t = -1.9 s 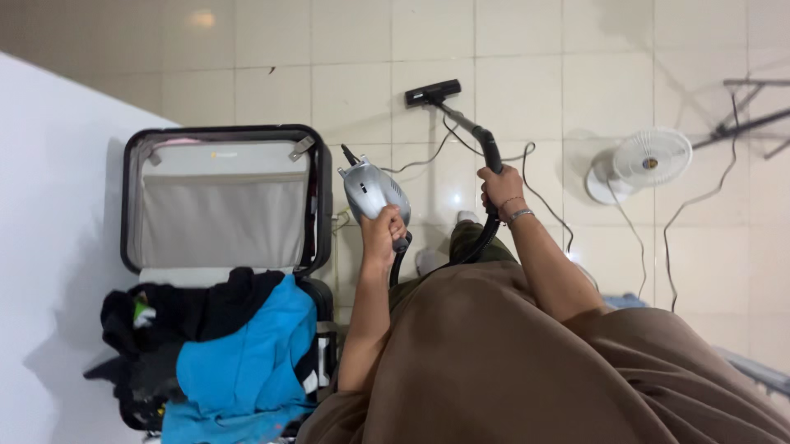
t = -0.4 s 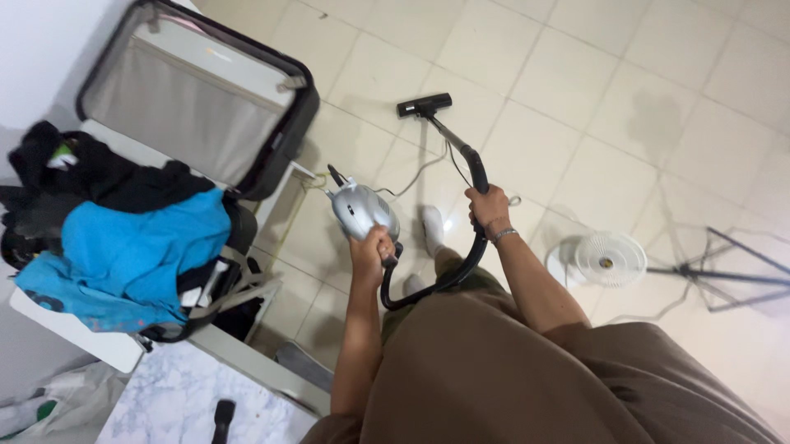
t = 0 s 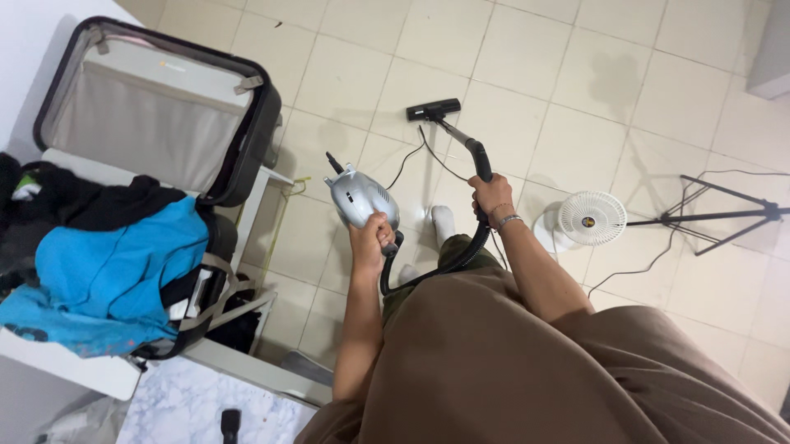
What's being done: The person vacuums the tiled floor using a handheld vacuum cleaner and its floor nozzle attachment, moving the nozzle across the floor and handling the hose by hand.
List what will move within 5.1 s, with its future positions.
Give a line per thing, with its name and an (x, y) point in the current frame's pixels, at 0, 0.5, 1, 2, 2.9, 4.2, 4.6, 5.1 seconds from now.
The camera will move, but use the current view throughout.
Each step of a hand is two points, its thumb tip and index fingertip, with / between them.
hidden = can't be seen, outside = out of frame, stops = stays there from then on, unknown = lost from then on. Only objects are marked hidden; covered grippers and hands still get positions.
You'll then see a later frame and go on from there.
silver handheld vacuum cleaner: (363, 201) (409, 151) (424, 111) (390, 8) outside outside (507, 41) (564, 104)
black hose and wand with floor nozzle: (473, 147) (502, 124) (499, 96) (492, 23) outside (566, 54) (575, 136) (590, 211)
left hand: (381, 217)/(379, 221) (425, 169)/(422, 174) (439, 128)/(435, 133) (403, 21)/(397, 32) outside (467, 4)/(456, 11) (508, 57)/(496, 62) (558, 123)/(547, 125)
right hand: (471, 180)/(475, 187) (497, 157)/(499, 166) (498, 130)/(500, 140) (481, 54)/(480, 65) (506, 13)/(507, 22) (537, 80)/(533, 89) (545, 152)/(542, 160) (554, 232)/(549, 239)

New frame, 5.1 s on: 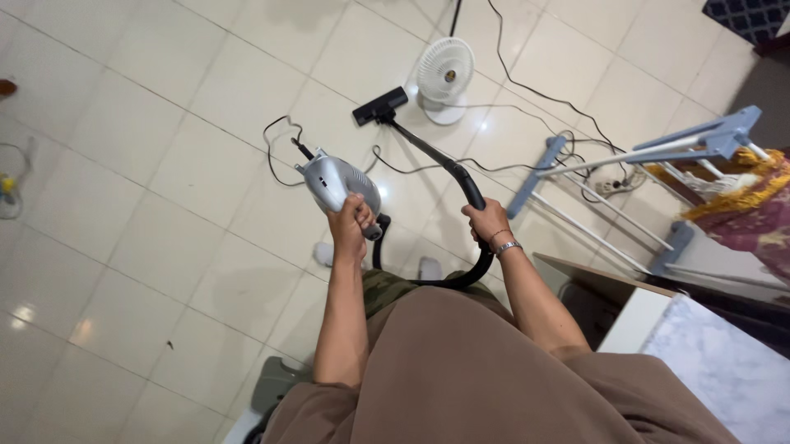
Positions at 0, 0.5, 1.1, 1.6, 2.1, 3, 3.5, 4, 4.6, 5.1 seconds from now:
silver handheld vacuum cleaner: (339, 186) (367, 179) (318, 139) (253, 134) (263, 136) (264, 214) (270, 294) (227, 292) (218, 329) (214, 344)
black hose and wand with floor nozzle: (452, 166) (455, 162) (401, 110) (322, 65) (303, 39) (268, 104) (242, 195) (194, 220) (218, 249) (251, 257)
left hand: (358, 196)/(357, 207) (388, 193)/(384, 204) (338, 145)/(338, 156) (276, 132)/(280, 142) (284, 131)/(288, 139) (283, 200)/(290, 205) (281, 272)/(290, 277) (242, 273)/(241, 274) (232, 312)/(237, 314) (232, 330)/(241, 337)
right hand: (464, 209)/(470, 215) (467, 205)/(473, 210) (420, 151)/(427, 157) (349, 96)/(359, 100) (334, 63)/(341, 67) (305, 114)/(315, 115) (277, 193)/(287, 189) (231, 214)/(240, 210) (248, 246)/(261, 240) (282, 263)/(294, 260)

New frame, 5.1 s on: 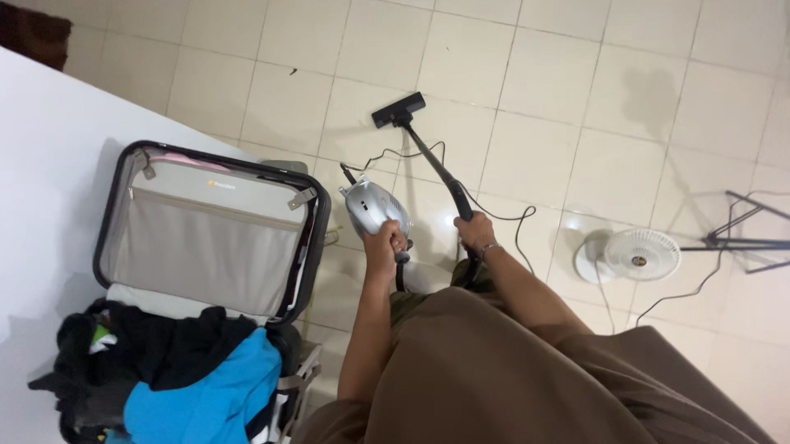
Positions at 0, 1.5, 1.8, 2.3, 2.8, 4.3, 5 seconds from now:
silver handheld vacuum cleaner: (375, 210) (394, 133) (400, 158) (400, 182) (440, 210) outside outside
black hose and wand with floor nozzle: (451, 184) (436, 71) (471, 114) (507, 154) (547, 180) (424, 371) (470, 434)
left hand: (396, 223)/(392, 235) (416, 148)/(414, 151) (415, 171)/(412, 178) (417, 195)/(412, 203) (462, 218)/(460, 226) outside outside
right hand: (457, 220)/(462, 229) (453, 107)/(460, 112) (483, 145)/(489, 152) (507, 191)/(509, 199) (540, 216)/(545, 220) (410, 380)/(416, 383) (459, 435)/(464, 439)

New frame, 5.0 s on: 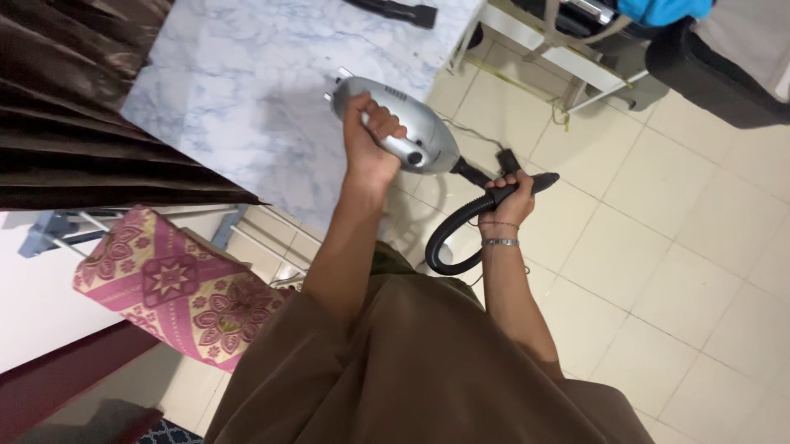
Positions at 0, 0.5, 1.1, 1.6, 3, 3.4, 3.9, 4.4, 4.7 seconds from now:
silver handheld vacuum cleaner: (397, 126) (383, 138) (381, 100) (365, 89) (323, 54) (300, 64) (306, 59) (290, 75) (295, 68)
black hose and wand with floor nozzle: (531, 184) (501, 212) (514, 137) (540, 49) outside outside outside (602, 11) (604, 5)
left hand: (367, 93)/(367, 113) (339, 95)/(338, 110) (320, 31)/(331, 38) (313, 43)/(325, 44) (286, 9)/(286, 15) (272, 34)/(267, 33) (299, 36)/(262, 72) (303, 80)/(263, 78) (333, 70)/(286, 71)
right hand: (522, 172)/(517, 178) (499, 198)/(494, 205) (510, 129)/(507, 135) (526, 51)/(523, 58) outside outside (569, 0)/(569, 6) (572, 24)/(572, 28) (571, 25)/(571, 29)

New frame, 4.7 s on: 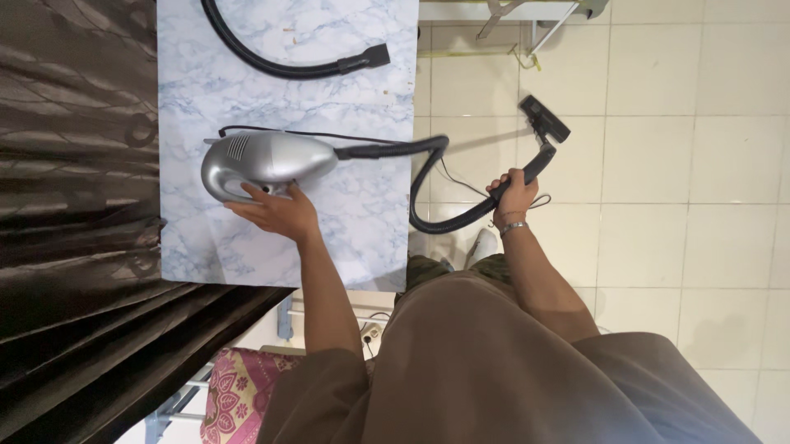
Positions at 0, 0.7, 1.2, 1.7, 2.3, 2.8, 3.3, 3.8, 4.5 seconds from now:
black hose and wand with floor nozzle: (541, 158) (549, 162) (570, 182) (654, 121) (715, 168) (779, 174) outside outside outside
left hand: (289, 186)/(238, 185) (375, 161)/(355, 135) (552, 206)/(549, 192) (637, 149)/(617, 154) (661, 185)/(651, 180) (740, 187)/(725, 184) (765, 204)/(746, 196) (756, 225)/(743, 218) outside/(787, 246)
right hand: (512, 170)/(513, 173) (521, 174)/(523, 179) (565, 196)/(544, 200) (650, 237)/(641, 238) (718, 234)/(710, 233) (739, 270)/(733, 266) (766, 281)/(758, 278) (760, 296)/(753, 292) (764, 333)/(755, 331)

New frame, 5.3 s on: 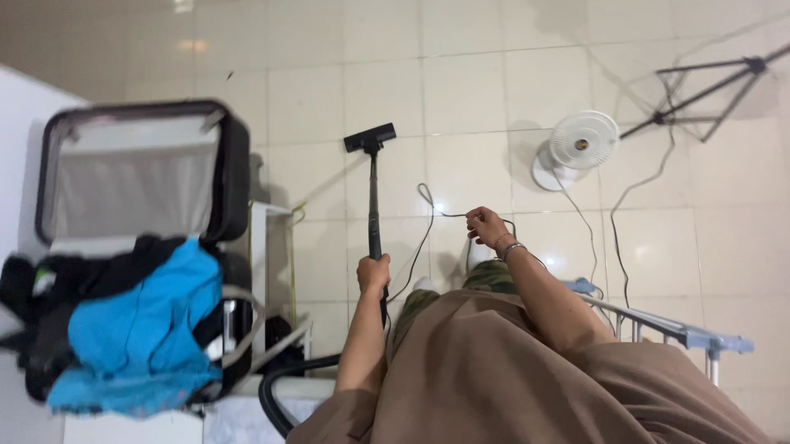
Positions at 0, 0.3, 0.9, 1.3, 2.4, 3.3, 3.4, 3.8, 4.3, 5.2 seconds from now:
black hose and wand with floor nozzle: (374, 222) (357, 251) (349, 303) (378, 366) (368, 341) (402, 419) (396, 418) (371, 387) (353, 365) (299, 351)
left hand: (387, 256)/(386, 267) (374, 286)/(374, 298) (379, 325)/(376, 332) (417, 389)/(416, 394) (393, 373)/(389, 371) outside outside (402, 415)/(404, 422) (365, 404)/(369, 389) outside/(269, 433)
right hand: (470, 220)/(468, 219) (449, 255)/(446, 252) (450, 293)/(447, 290) (455, 338)/(451, 334) (446, 327)/(444, 326) (450, 376)/(450, 371) (453, 373)/(452, 368) (457, 351)/(454, 344) (366, 374)/(374, 373) (298, 372)/(304, 376)

